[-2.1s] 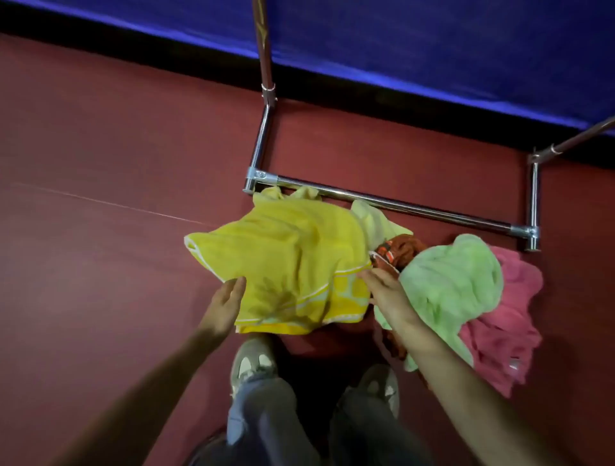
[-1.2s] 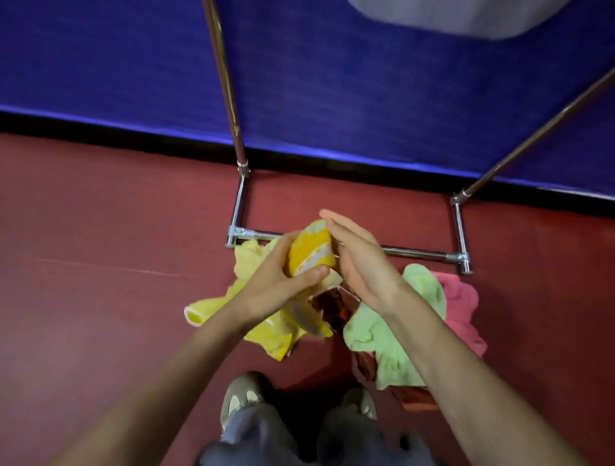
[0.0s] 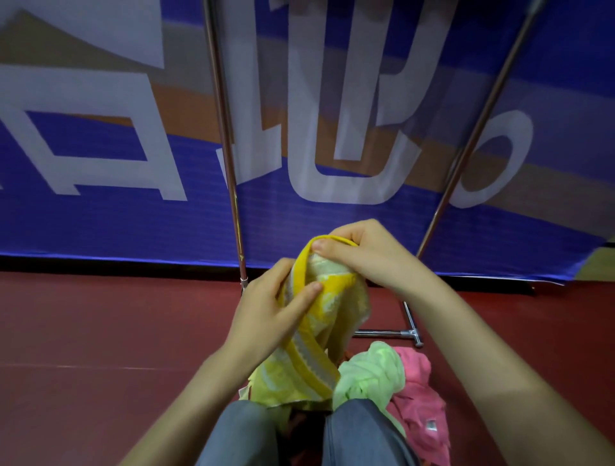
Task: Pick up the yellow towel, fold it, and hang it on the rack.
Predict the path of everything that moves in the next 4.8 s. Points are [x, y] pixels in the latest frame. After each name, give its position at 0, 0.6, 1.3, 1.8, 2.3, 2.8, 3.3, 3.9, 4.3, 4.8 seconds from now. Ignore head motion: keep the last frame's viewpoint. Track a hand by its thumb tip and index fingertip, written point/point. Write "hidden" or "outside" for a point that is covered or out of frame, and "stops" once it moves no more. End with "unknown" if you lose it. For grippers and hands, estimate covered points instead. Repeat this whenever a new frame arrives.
yellow towel with patterned border: [312, 331] [355, 298] [333, 330] [333, 350] [319, 352] [314, 357] [327, 288] [330, 287] [310, 344] [303, 336]
left hand: [320, 284]/[318, 273] [300, 271]/[284, 297] [263, 269]/[243, 286] [318, 259]/[317, 275] [320, 286]/[313, 297] [315, 284]/[305, 299] [281, 165]/[271, 167] [289, 183]/[294, 197] [303, 221]/[300, 257] [294, 259]/[304, 260]
right hand: [311, 242]/[325, 264] [372, 176]/[364, 198] [419, 229]/[418, 239] [330, 259]/[323, 266] [348, 246]/[304, 271] [325, 292]/[315, 268] [370, 173]/[379, 182] [371, 184]/[381, 202] [305, 273]/[296, 257] [321, 267]/[318, 254]

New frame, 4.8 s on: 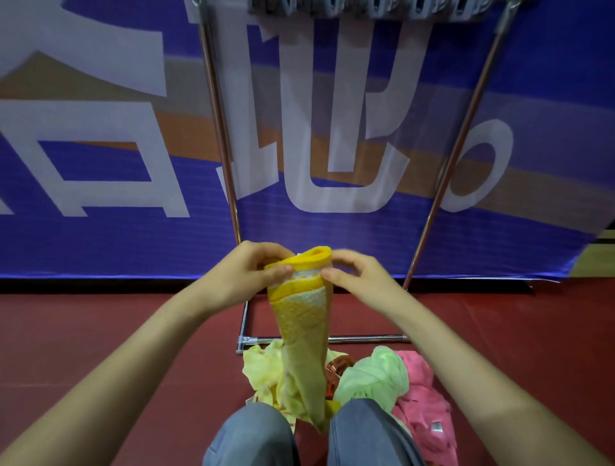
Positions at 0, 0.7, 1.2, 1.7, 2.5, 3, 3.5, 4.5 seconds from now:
yellow towel with patterned border: [304, 336] [295, 336] [276, 291] [360, 320] hidden hidden hidden hidden
left hand: [293, 266]/[302, 266] [295, 195]/[291, 210] [165, 173]/[150, 177] [349, 214]/[346, 245] [377, 189]/[381, 213] unknown
right hand: [318, 272]/[314, 260] [302, 307]/[292, 295] [315, 291]/[313, 293] [337, 232]/[330, 248] [350, 179]/[319, 203] unknown

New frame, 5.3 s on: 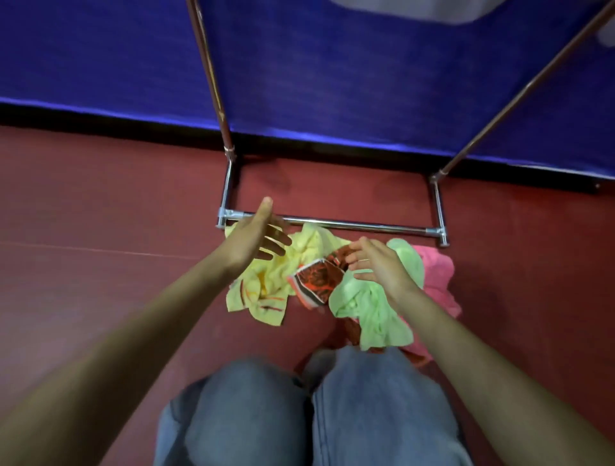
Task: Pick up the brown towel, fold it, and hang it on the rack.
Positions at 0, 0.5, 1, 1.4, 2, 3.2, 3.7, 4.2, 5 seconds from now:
brown towel with orange border: [322, 279] [320, 282] [318, 281] [346, 262] [450, 287] [391, 310] [485, 281] [431, 287] [342, 369]
left hand: [267, 190]/[292, 225] [269, 228]/[290, 252] [263, 240]/[282, 260] [294, 197]/[290, 206] [414, 106]/[461, 207] [404, 210]/[372, 251] [265, 215]/[233, 247] [309, 163]/[322, 193] [359, 197]/[350, 236]
right hand: [358, 235]/[348, 245] [312, 266]/[316, 257] [310, 264]/[310, 266] [346, 223]/[344, 220] outside/[523, 113] [527, 87]/[536, 105] outside outside [340, 340]/[283, 245]

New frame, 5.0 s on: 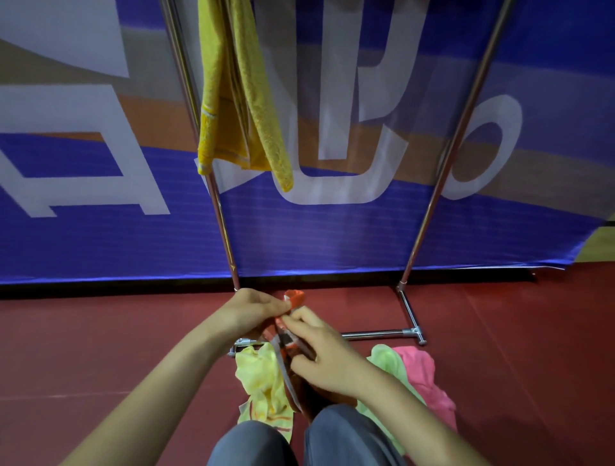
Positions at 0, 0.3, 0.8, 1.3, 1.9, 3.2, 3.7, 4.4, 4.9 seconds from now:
brown towel with orange border: [300, 380] [302, 380] [311, 350] [328, 327] [298, 291] [305, 345] [298, 367] [298, 376] [289, 379]
left hand: [296, 300]/[295, 316] [288, 311]/[295, 323] [291, 295]/[295, 301] [276, 245]/[275, 256] [255, 167]/[241, 174] [271, 244]/[270, 260] [294, 265]/[297, 275] [301, 274]/[295, 266] [307, 273]/[297, 280]
right hand: [287, 347]/[269, 323] [298, 359]/[271, 323] [317, 310]/[323, 307] [353, 244]/[350, 233] [370, 155]/[365, 155] [325, 253]/[332, 259] [322, 259]/[282, 278] [305, 289]/[301, 297] [288, 295]/[293, 304]

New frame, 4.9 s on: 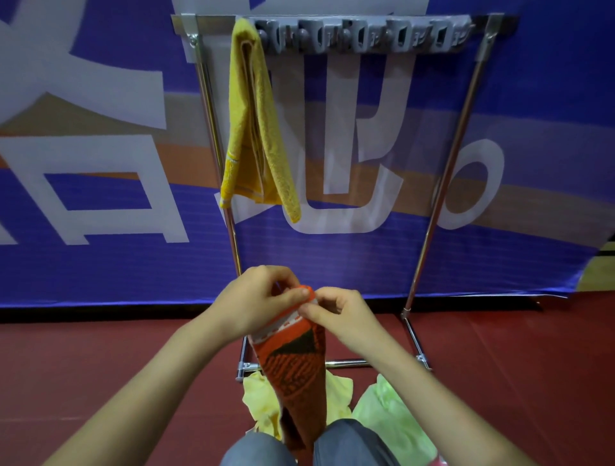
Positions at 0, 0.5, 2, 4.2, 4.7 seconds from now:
brown towel with orange border: [298, 375] [284, 344] [294, 323] [299, 105] [299, 130]
left hand: [313, 287]/[304, 294] [267, 210]/[264, 222] [272, 255]/[274, 291] unknown
right hand: [297, 306]/[301, 313] [304, 350]/[298, 344] [345, 272]/[313, 284] [295, 5]/[283, 24] [302, 31]/[295, 49]

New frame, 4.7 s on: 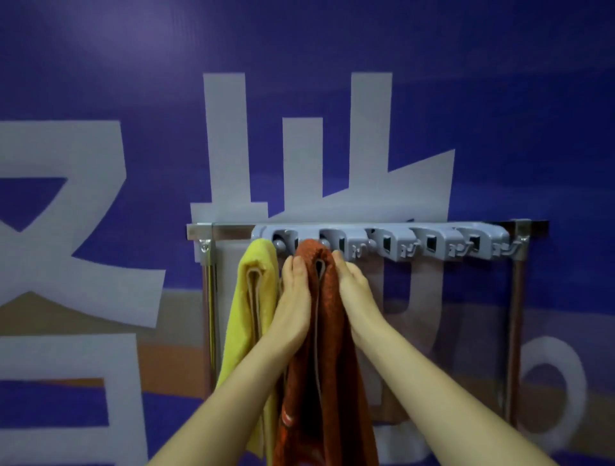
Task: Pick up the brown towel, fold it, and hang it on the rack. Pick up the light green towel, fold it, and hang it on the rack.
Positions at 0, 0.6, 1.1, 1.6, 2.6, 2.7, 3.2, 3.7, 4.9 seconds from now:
brown towel with orange border: [322, 360] outside stops
right hand: [326, 254]/[316, 266] outside outside outside outside outside unknown

